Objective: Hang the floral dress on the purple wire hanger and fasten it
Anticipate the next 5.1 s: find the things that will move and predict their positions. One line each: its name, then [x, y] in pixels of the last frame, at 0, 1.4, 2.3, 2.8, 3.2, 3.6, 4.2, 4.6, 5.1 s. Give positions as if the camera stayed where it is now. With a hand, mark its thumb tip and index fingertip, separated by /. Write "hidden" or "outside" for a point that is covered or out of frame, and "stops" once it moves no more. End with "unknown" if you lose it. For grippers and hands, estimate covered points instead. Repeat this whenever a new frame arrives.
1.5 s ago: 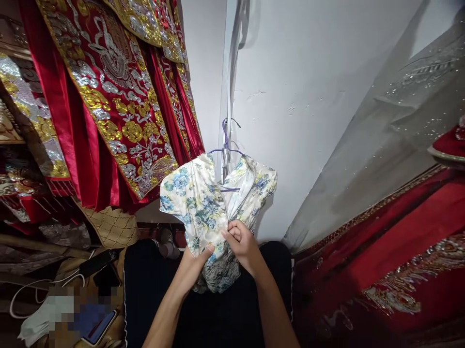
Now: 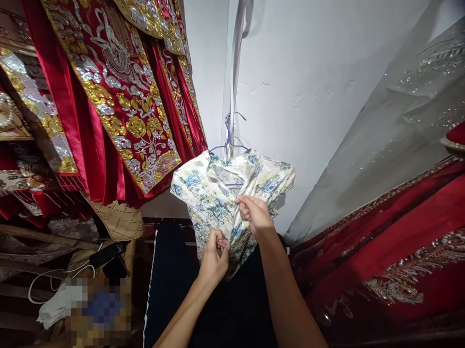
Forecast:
white and blue floral dress: [227, 205] [222, 202] [223, 243] [217, 216] [225, 221] [230, 212] [231, 210] [236, 199] [206, 274]
purple wire hanger: [230, 157] [230, 157] [230, 157] [230, 157] [240, 162] [232, 156] [231, 154] [221, 149] [210, 210]
left hand: [227, 247]/[224, 246] [162, 191]/[164, 191] [218, 222]/[215, 233] [185, 200]/[180, 206] [199, 172]/[206, 162] [194, 163]/[200, 162] [199, 155]/[197, 154] [202, 151]/[197, 154] [241, 183]/[243, 176]
right hand: [239, 198]/[236, 204] [232, 210]/[230, 217] [229, 212]/[230, 212] [246, 180]/[241, 182] [252, 191]/[246, 187] [277, 175]/[278, 164] unknown

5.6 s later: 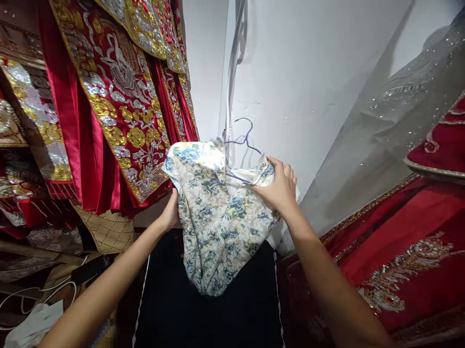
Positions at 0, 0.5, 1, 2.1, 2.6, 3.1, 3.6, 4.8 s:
white and blue floral dress: [218, 213] [222, 222] [219, 222] [229, 218] [226, 214] [222, 213] [225, 211] [217, 206]
purple wire hanger: [241, 157] [225, 170] stops
right hand: [250, 183]/[267, 159] [246, 207]/[248, 184] [227, 236]/[227, 245] [234, 239]/[234, 246] [236, 221]/[236, 229] [235, 192]/[236, 199] [241, 166]/[242, 172] [221, 214]/[223, 221]

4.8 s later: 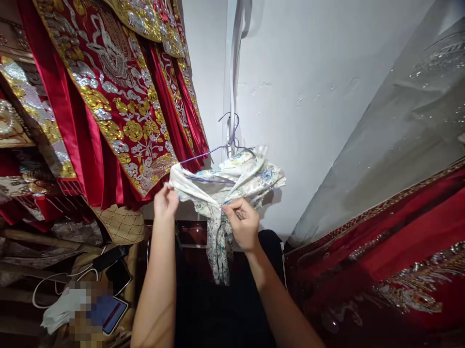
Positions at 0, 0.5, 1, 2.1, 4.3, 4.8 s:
white and blue floral dress: [222, 198] [225, 238] [237, 246] [219, 218] [207, 272] [157, 245]
purple wire hanger: [225, 159] [225, 159] [225, 159] [239, 163] [205, 202] [187, 182]
left hand: [170, 184]/[169, 185] [207, 207]/[211, 208] [221, 236]/[216, 242] [179, 191]/[175, 194] [226, 195]/[226, 201] [206, 158]/[221, 165]
right hand: [227, 207]/[229, 214] [248, 217]/[237, 227] [241, 213]/[241, 206] [258, 196]/[256, 197] [241, 261]/[228, 232] [224, 201]/[222, 171]

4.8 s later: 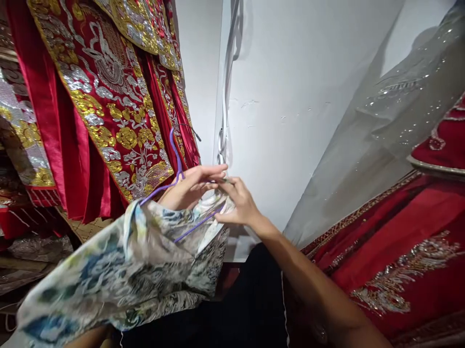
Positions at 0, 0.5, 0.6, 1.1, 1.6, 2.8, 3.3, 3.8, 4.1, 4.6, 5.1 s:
white and blue floral dress: [145, 263] [212, 220] [215, 218] [210, 220] [210, 219] [210, 216] [219, 217] [211, 214] [218, 218] [212, 206] [226, 238]
purple wire hanger: [182, 193] [218, 158] [221, 156] [221, 166] stops
left hand: [202, 169]/[216, 176] [168, 214]/[177, 208] [185, 221]/[185, 215] [206, 243]/[195, 230] [209, 244]/[199, 230] [208, 250]/[204, 238] [220, 247]/[220, 243] [219, 243]/[220, 242] [219, 175]/[221, 169] [153, 187]/[159, 190] [203, 215]/[207, 214]
right hand: [216, 212]/[215, 181] [242, 178]/[247, 152] [244, 178]/[250, 153] [247, 195]/[252, 186] [222, 186]/[229, 195] [232, 236]/[234, 248] [221, 244]/[224, 255] [223, 164]/[229, 169] [223, 168]/[227, 175] [221, 214]/[223, 222] [230, 229]/[226, 236]

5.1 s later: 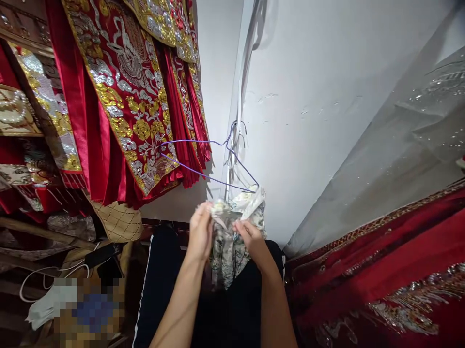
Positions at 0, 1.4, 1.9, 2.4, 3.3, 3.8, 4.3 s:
white and blue floral dress: [232, 232] [219, 225] [235, 208] [229, 216] [232, 267] [218, 285] [231, 212]
purple wire hanger: [217, 158] [240, 165] [232, 151] [230, 157] [228, 206] [225, 209] [262, 157]
left hand: [211, 208]/[215, 207] [196, 169]/[202, 162] [199, 154]/[199, 154] [201, 162]/[201, 159] [229, 201]/[223, 206] [239, 210]/[209, 197] unknown
right hand: [238, 224]/[232, 231] [248, 197]/[241, 181] [283, 169]/[279, 178] [299, 182]/[282, 202] [223, 214]/[224, 178] [223, 226]/[222, 190] [259, 181]/[281, 152]

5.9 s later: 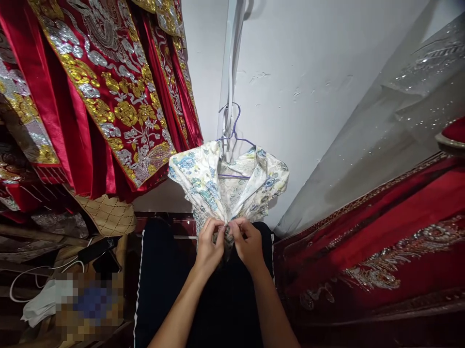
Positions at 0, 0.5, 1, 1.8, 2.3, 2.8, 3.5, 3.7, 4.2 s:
white and blue floral dress: [227, 193] [226, 195] [227, 199] [225, 211] [222, 238] [227, 216] [217, 213] [213, 213] [241, 200]
purple wire hanger: [232, 152] [232, 152] [232, 152] [232, 152] [232, 152] [232, 152] [246, 158] [249, 158] [234, 142]
left hand: [226, 229]/[229, 229] [227, 234]/[226, 238] [238, 153]/[240, 151] [194, 196]/[195, 197] [226, 202]/[227, 199] [203, 221]/[192, 228] [204, 166]/[205, 166] [201, 155]/[211, 147] [196, 145]/[195, 140]
right hand: [233, 224]/[232, 230] [245, 146]/[248, 154] [242, 156]/[243, 162] [229, 222]/[230, 233] [227, 224]/[220, 212] [250, 160]/[246, 156] [241, 193]/[235, 182] [240, 206]/[236, 176] [288, 162]/[286, 165]

